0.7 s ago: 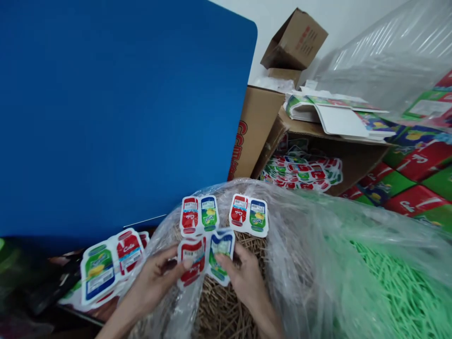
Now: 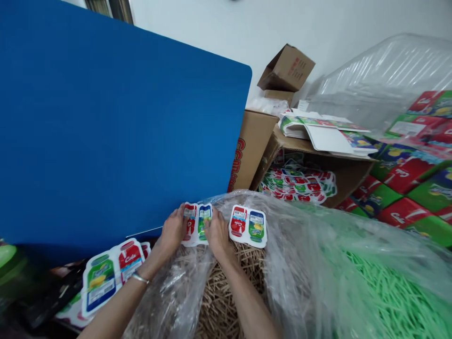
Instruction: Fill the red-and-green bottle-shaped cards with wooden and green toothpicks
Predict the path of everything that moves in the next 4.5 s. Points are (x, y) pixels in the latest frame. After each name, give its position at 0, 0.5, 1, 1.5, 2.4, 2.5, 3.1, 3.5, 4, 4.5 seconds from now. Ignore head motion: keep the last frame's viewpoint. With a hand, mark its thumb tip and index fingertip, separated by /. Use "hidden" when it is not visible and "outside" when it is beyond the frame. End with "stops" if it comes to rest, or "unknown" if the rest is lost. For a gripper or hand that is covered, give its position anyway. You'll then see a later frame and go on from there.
red-and-green bottle-shaped card: (248, 226) (248, 225) (245, 217) (249, 255) (209, 304) (207, 304) outside outside outside outside
right hand: (208, 220)/(210, 208) (234, 290)/(223, 288) (257, 311)/(246, 303) (275, 275)/(278, 255) outside outside outside outside (277, 319)/(260, 290) (264, 315)/(244, 286)

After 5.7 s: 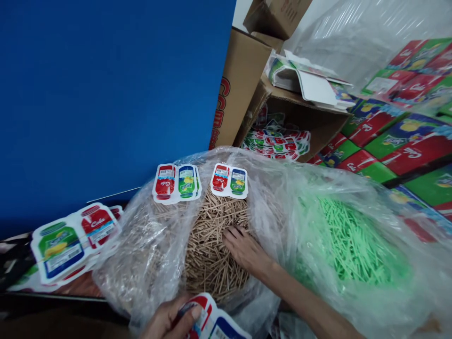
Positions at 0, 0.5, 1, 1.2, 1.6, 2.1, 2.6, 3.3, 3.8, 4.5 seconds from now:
red-and-green bottle-shaped card: hidden hidden (221, 311) (226, 306) (228, 285) (219, 297) (224, 295) (214, 256) stops
bunch of wooden toothpicks: hidden (225, 241) (229, 251) (227, 249) (236, 245) (248, 240) (237, 245) (262, 251) (257, 252) (259, 255)
right hand: (229, 245)/(221, 240) (229, 245)/(221, 242) (228, 255)/(219, 234) (229, 256)/(220, 260) (226, 278)/(223, 272) (250, 233)/(243, 231) (240, 247)/(228, 243) (263, 254)/(249, 245) (258, 256)/(245, 245) (258, 259)/(246, 248)

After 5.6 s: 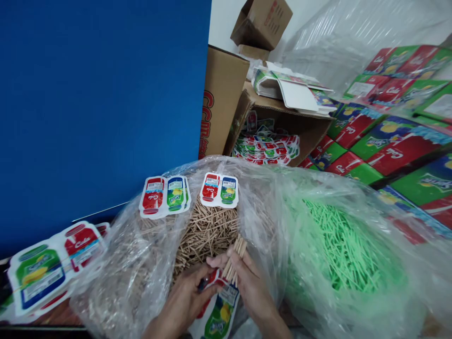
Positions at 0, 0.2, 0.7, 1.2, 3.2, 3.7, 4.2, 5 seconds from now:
red-and-green bottle-shaped card: (214, 307) (217, 305) (215, 280) (210, 259) hidden hidden (304, 288) (333, 251)
bunch of green toothpicks: hidden hidden hidden hidden hidden (359, 239) (388, 226) hidden
left hand: (219, 285)/(221, 280) (222, 288)/(218, 289) (210, 264)/(221, 258) (204, 248)/(213, 244) unknown
right hand: (232, 250)/(224, 255) (225, 249)/(215, 253) (223, 261)/(217, 240) (222, 259)/(209, 241) (348, 239)/(357, 239) (351, 230)/(351, 233) (384, 222)/(365, 224) (351, 252)/(352, 261)

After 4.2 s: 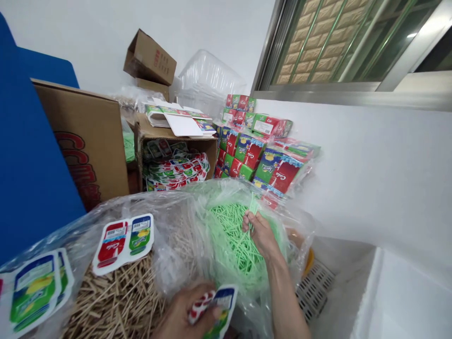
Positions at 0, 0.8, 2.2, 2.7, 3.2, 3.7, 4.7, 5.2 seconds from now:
red-and-green bottle-shaped card: (214, 309) (228, 253) (181, 285) outside outside outside outside outside
bunch of green toothpicks: (252, 213) hidden (236, 245) (163, 337) outside outside (151, 326) hidden
left hand: (218, 304)/(218, 301) (238, 236)/(239, 243) (191, 267)/(187, 258) outside outside outside outside outside
right hand: (248, 212)/(245, 216) (241, 245)/(243, 252) (234, 250)/(224, 246) outside/(149, 324) outside/(141, 335) outside/(154, 334) (146, 313)/(139, 323) outside/(129, 328)

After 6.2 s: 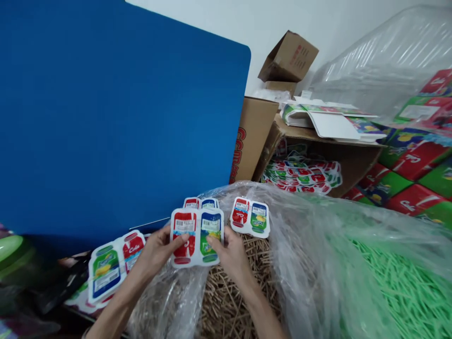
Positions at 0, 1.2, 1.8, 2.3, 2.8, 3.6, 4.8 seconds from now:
red-and-green bottle-shaped card: (197, 236) (196, 214) stops
red-and-green bottle-shaped card: (249, 217) (249, 214) (255, 275) outside outside outside outside
left hand: (192, 235)/(190, 232) (240, 199)/(236, 196) (247, 243)/(240, 249) outside outside outside outside
right hand: (209, 236)/(207, 233) (258, 314)/(247, 304) (274, 291)/(276, 269) (277, 323)/(264, 301) (266, 304)/(254, 292) (263, 313)/(250, 283) (247, 284)/(238, 293)

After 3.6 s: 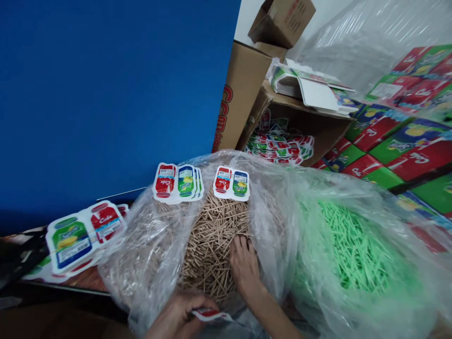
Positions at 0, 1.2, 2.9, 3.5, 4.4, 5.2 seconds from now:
red-and-green bottle-shaped card: (211, 315) (226, 312) (220, 280) (218, 288) (196, 253) (190, 256)
bunch of wooden toothpicks: hidden (222, 255) (225, 245) (233, 251) (236, 251) (234, 256)
left hand: (212, 311)/(221, 318) (226, 296)/(213, 312) (209, 262)/(216, 269) (215, 272)/(207, 290) (191, 250)/(184, 265) (185, 253)/(177, 268)
right hand: (238, 260)/(228, 239) (227, 238)/(218, 247) (224, 243)/(216, 252) (235, 253)/(223, 245) (237, 251)/(231, 265) (237, 262)/(227, 251)

